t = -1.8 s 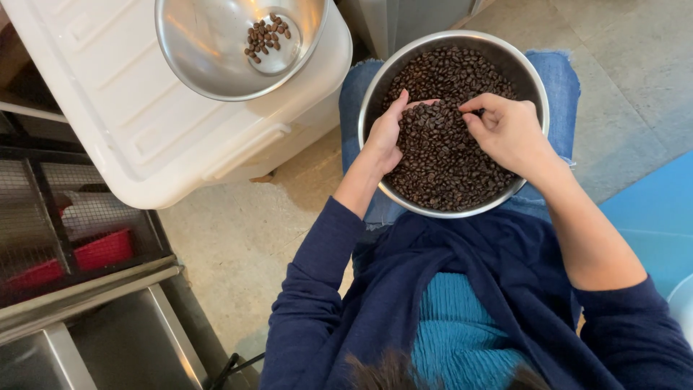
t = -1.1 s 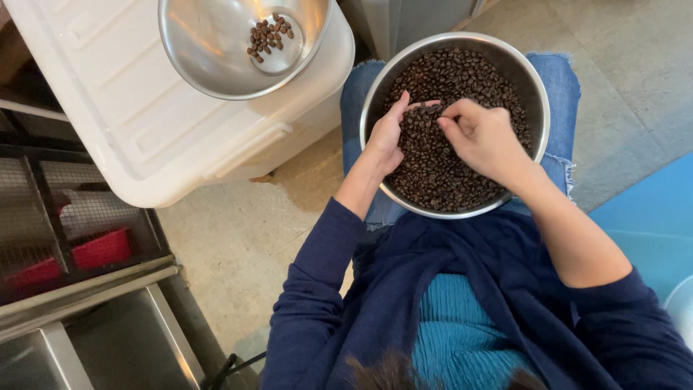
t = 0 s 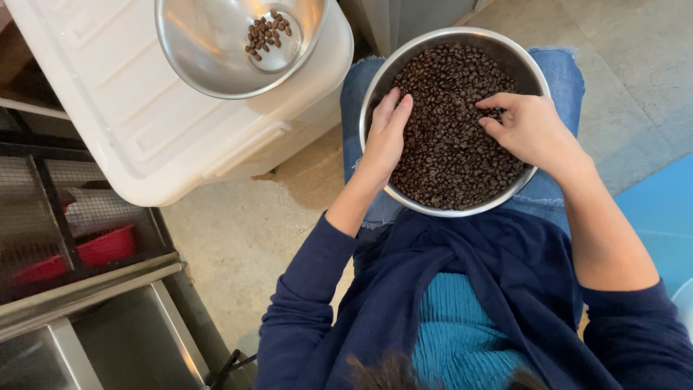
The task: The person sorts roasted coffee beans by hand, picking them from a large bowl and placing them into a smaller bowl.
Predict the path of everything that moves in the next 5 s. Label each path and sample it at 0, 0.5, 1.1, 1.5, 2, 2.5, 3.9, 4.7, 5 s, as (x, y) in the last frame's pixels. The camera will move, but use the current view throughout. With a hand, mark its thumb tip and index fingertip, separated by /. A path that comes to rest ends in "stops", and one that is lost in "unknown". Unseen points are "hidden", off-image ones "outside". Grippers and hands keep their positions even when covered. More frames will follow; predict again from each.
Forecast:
left hand: (405, 101)/(407, 92) (398, 90)/(417, 96) (411, 70)/(404, 91) (414, 75)/(405, 90) (409, 76)/(405, 87) (409, 86)/(408, 88) (401, 96)/(425, 96) (404, 94)/(437, 93) (404, 95)/(429, 95)
right hand: (490, 122)/(483, 112) (488, 123)/(483, 115) (469, 105)/(464, 95) (476, 103)/(476, 103) (490, 94)/(473, 103) (447, 94)/(437, 88) (495, 97)/(488, 96) (438, 118)/(431, 107) (433, 114)/(427, 104)

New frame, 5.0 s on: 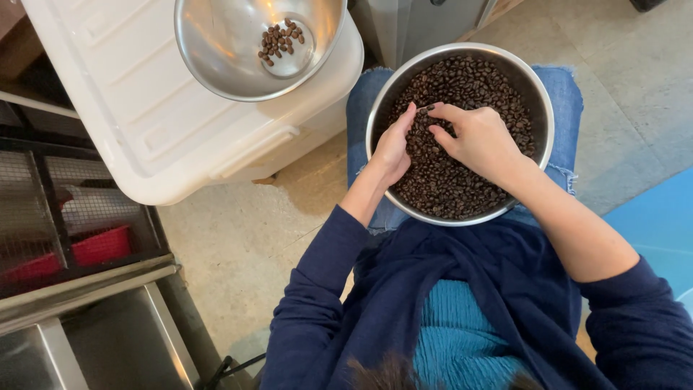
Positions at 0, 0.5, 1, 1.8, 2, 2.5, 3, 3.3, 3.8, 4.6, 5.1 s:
handful of roasted coffee beans: (420, 133) (421, 134) (425, 145) (432, 137) (434, 135) (431, 134) stops
left hand: (410, 106)/(435, 107) (414, 110)/(433, 110) (419, 119)/(430, 112) (416, 113)/(414, 112) (420, 105)/(413, 114) (417, 102)/(424, 109) (425, 98)/(428, 111) (427, 101)/(440, 113) (421, 103)/(431, 110) (415, 112)/(437, 117) (414, 114)/(431, 117)
right hand: (438, 125)/(432, 116) (438, 117)/(434, 115) (265, 37)/(268, 44) (505, 119)/(496, 105) (481, 117)/(477, 112) (451, 117)/(461, 96) (469, 129)/(457, 113) (472, 132)/(467, 118) (459, 153)/(455, 141) (501, 140)/(498, 118) (463, 151)/(459, 143)

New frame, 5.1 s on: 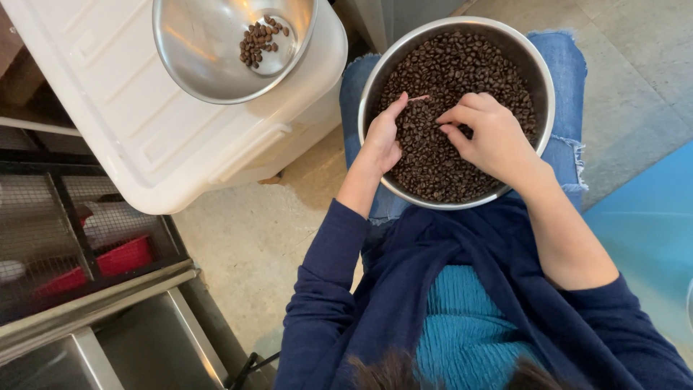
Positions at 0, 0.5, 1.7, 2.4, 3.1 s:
left hand: (401, 97)/(419, 98) (399, 93)/(418, 85) (412, 72)/(408, 80) (414, 76)/(411, 82) (407, 81)/(407, 89)
right hand: (451, 129)/(445, 121) (498, 101)/(495, 92) (453, 85)/(464, 69) (463, 111)/(453, 98) (453, 116)/(448, 114)

